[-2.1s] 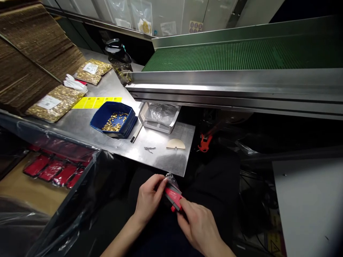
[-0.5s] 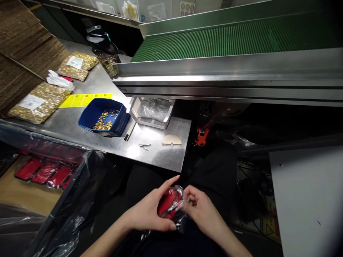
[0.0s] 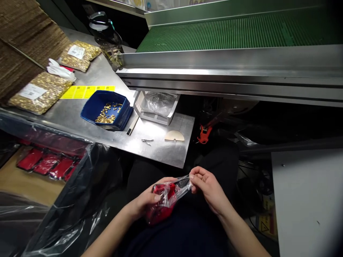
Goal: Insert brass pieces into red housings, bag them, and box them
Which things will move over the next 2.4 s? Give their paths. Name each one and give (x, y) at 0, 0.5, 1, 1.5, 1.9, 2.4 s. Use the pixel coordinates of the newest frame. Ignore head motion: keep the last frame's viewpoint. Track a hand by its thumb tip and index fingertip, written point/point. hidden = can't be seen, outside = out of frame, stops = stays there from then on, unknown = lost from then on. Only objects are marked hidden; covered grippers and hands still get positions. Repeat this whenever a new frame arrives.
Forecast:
red and black housing: (162, 203) (162, 204) (157, 204) (164, 191) (168, 195) (166, 199)
small clear plastic bag: (171, 195) (162, 196) (159, 195) (167, 189) (168, 185) (166, 197)
left hand: (160, 200)/(175, 181) (159, 180)/(173, 189) (161, 182)/(168, 186) (169, 198)/(174, 178) (170, 204)/(176, 185) (165, 191)/(170, 180)
right hand: (189, 176)/(189, 177) (170, 182)/(168, 186) (182, 190)/(171, 172) (173, 184)/(174, 188) (173, 194)/(175, 200) (173, 210)/(171, 218)

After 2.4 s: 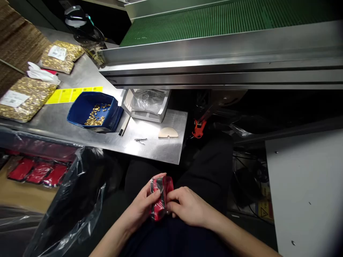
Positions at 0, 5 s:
left hand: (159, 189)/(164, 177) (121, 137)/(120, 127)
right hand: (168, 206)/(166, 215) (154, 159)/(148, 152)

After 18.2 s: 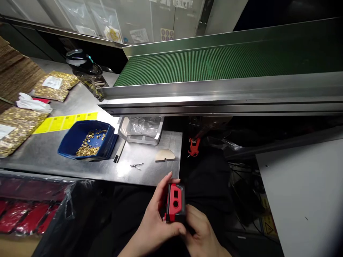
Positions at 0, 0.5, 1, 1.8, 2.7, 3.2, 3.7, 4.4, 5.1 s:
red and black housing: (175, 202) (183, 229) (182, 228) (175, 206) (164, 209) (162, 212) (156, 211) (169, 203) (175, 221)
left hand: (182, 235)/(170, 176) (175, 226)/(183, 191) (172, 239)/(182, 192) (179, 229)/(173, 188) (148, 195)/(177, 188) (147, 195)/(177, 189) (145, 193)/(177, 191) (178, 227)/(169, 184) (172, 235)/(184, 196)
right hand: (176, 233)/(168, 220) (193, 209)/(185, 211) (187, 206)/(179, 210) (174, 210)/(171, 206) (188, 205)/(184, 210) (187, 206)/(182, 211) (181, 211)/(177, 216) (190, 198)/(185, 198) (194, 196)/(190, 194)

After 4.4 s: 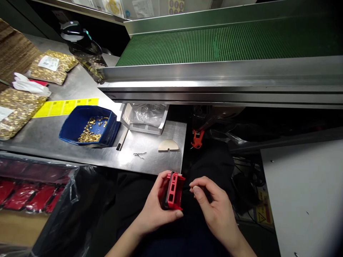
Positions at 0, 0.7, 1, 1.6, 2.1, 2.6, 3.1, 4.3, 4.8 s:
red and black housing: (173, 191) (179, 209) (186, 236) (185, 236) (185, 237) (185, 237) (172, 224) (147, 237) (148, 243)
small metal clippers: (140, 154) (140, 154) (140, 154) (140, 154) (140, 154) (140, 154) (140, 154) (147, 212) (148, 221)
left hand: (183, 215)/(173, 173) (178, 222)/(188, 186) (166, 244)/(212, 235) (165, 241)/(212, 232) (163, 247)/(212, 241) (164, 245)/(211, 240) (152, 227)/(199, 219) (135, 241)/(153, 198) outside/(158, 199)
right hand: (195, 188)/(190, 188) (200, 186)/(195, 184) (194, 188)/(180, 194) (192, 197)/(186, 207) (194, 199)/(185, 211) (193, 198)/(189, 212) (193, 180)/(193, 196) (153, 219)/(150, 214) (153, 227)/(150, 226)

